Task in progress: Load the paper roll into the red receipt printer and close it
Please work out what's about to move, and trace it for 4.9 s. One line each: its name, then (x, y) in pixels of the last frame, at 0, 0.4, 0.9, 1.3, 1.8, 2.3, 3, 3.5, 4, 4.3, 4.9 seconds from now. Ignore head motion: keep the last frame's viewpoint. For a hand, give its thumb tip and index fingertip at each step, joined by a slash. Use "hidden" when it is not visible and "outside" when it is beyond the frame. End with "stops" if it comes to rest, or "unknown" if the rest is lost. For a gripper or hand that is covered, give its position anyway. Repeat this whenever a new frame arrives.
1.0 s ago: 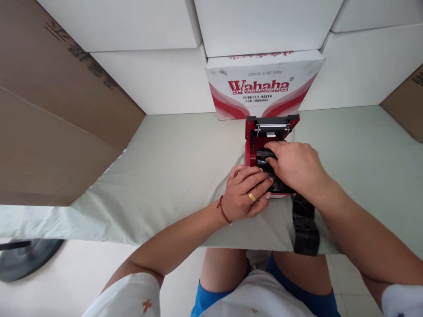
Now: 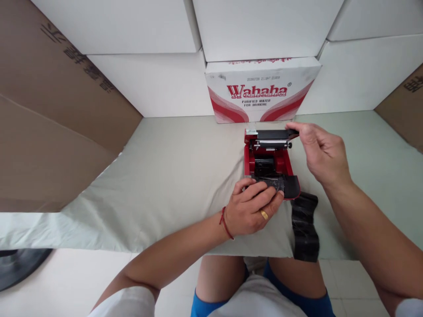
black paper roll with white core: (265, 167) (265, 167) (265, 167) (265, 167) (265, 167) (265, 167) (265, 167) (265, 169) (349, 187) (345, 210) (349, 206)
black paper roll with white core: (305, 216) (305, 216) (305, 216) (305, 216) (305, 216) (305, 216) (305, 216) (305, 216) (305, 216) (305, 216) (331, 196)
left hand: (273, 202)/(287, 198) (278, 203)/(290, 199) (274, 202)/(288, 186) (252, 160)/(248, 134) (252, 165)/(248, 138) (253, 183)/(241, 138) (254, 180)/(243, 140) (252, 164)/(249, 147) stops
right hand: (300, 128)/(283, 128) (298, 173)/(281, 164) (294, 176)/(279, 171) (296, 175)/(278, 171) (292, 182)/(279, 168) (300, 199)/(283, 193) (293, 185)/(285, 194) (273, 168)/(267, 164) (352, 191)/(344, 170) (334, 198)/(329, 192) (334, 201)/(315, 177)

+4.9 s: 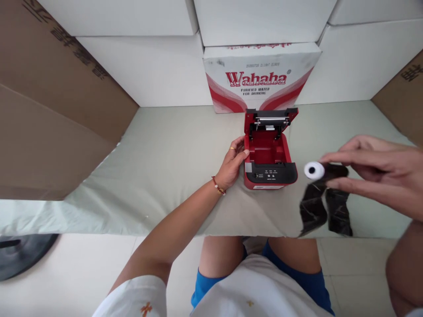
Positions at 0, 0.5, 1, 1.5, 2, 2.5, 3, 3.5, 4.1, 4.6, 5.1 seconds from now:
black paper roll with white core: (323, 177) (265, 153) (263, 155) (264, 155) (264, 155) (264, 155) (264, 155) (264, 155) (264, 154) (265, 153) (315, 191)
left hand: (249, 150)/(247, 137) (242, 149)/(243, 142) (271, 192)/(281, 184) (274, 185)/(278, 186) (272, 185)/(277, 186) (237, 158)/(250, 146) (248, 167)/(240, 136) (247, 164)/(234, 130) (248, 157)/(252, 143) (248, 156)/(253, 142) (247, 157)/(247, 137)
right hand: (326, 182)/(310, 161) (270, 150)/(264, 144) (265, 151)/(262, 146) (291, 116)/(277, 114) (293, 162)/(277, 155) (293, 162)/(277, 156) (289, 184)/(271, 174) (286, 186)/(273, 179) (267, 150)/(264, 148) (266, 151)/(264, 145) (312, 188)/(309, 185)

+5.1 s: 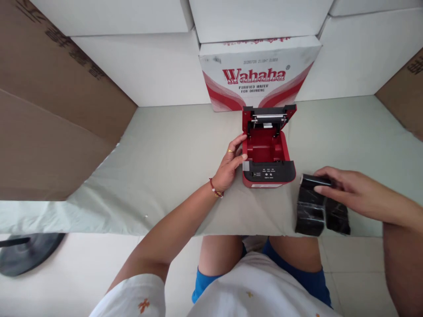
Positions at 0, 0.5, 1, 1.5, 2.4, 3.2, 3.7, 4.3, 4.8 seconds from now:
black paper roll with white core: (338, 212) (338, 192) (306, 174) (269, 152) (262, 153) hidden hidden hidden hidden
black paper roll with white core: (314, 191) (298, 197) stops
left hand: (246, 156)/(246, 136) (246, 156)/(246, 137) (235, 151)/(236, 138) (265, 201)/(272, 178) (275, 191)/(286, 181) (272, 189)/(286, 181) (273, 189)/(284, 185) (247, 167)/(240, 129) (250, 167)/(236, 128)
right hand: (312, 187)/(309, 184) (345, 182)/(338, 180) unknown

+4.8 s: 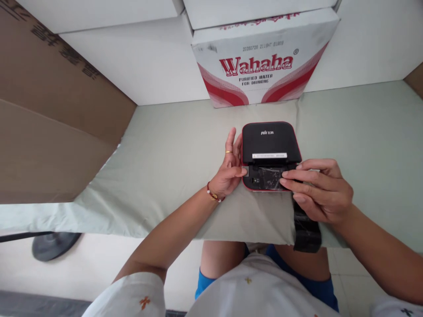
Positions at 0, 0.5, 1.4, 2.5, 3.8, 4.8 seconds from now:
black paper roll with white core: hidden (266, 158) (371, 180) (351, 189) stops
black paper roll with white core: (307, 230) (307, 230) (307, 230) (291, 167) (263, 156) hidden
left hand: (250, 171)/(236, 126) (244, 154)/(245, 136) (247, 153)/(245, 138) (235, 150)/(238, 141) (271, 200)/(284, 188) (270, 191)/(284, 190)
right hand: (294, 191)/(277, 185) (278, 149)/(277, 157) (357, 185)/(353, 171) (288, 154)/(277, 140) unknown

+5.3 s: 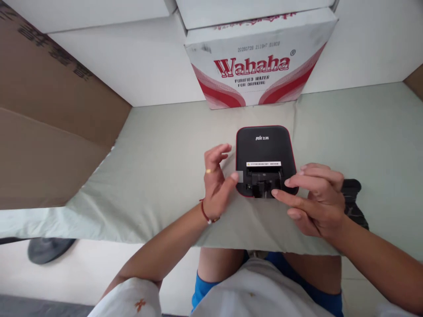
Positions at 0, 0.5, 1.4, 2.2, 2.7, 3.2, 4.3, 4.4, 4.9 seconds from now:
black paper roll with white core: (352, 194) (352, 194) (352, 194) (352, 194) (352, 194) (352, 194) (279, 163) (271, 160) (261, 154)
black paper roll with white core: hidden hidden (261, 156) (263, 156) (263, 164) (305, 207) (301, 220) stops
left hand: (236, 179)/(228, 148) (243, 178)/(227, 128) (243, 159)/(241, 138) (243, 158)/(243, 143) (243, 157)/(242, 143) (242, 155)/(242, 144) (226, 157)/(230, 149) (228, 169)/(233, 155) (264, 202)/(279, 191)
right hand: (292, 210)/(271, 196) (286, 204)/(269, 195) (269, 153)/(264, 154) (271, 154)/(268, 146) (270, 149)/(259, 145) (304, 195)/(297, 185) unknown

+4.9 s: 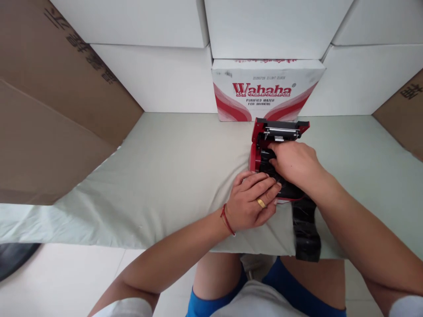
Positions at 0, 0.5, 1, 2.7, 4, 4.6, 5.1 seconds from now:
black paper roll with white core: (268, 160) (273, 166) (273, 166) (273, 166) hidden (342, 225) (342, 225)
black paper roll with white core: (306, 222) (306, 222) (306, 222) (306, 222) (306, 222) (306, 213) (306, 210)
left hand: (274, 201)/(289, 190) (278, 207)/(298, 199) (279, 205)/(296, 207) (258, 176)/(244, 137) (248, 154)/(250, 151) (238, 167)/(239, 170) (239, 168)/(242, 170)
right hand: (274, 159)/(268, 153) (312, 117)/(305, 110) (306, 166)/(284, 161) (288, 200)/(279, 195) unknown

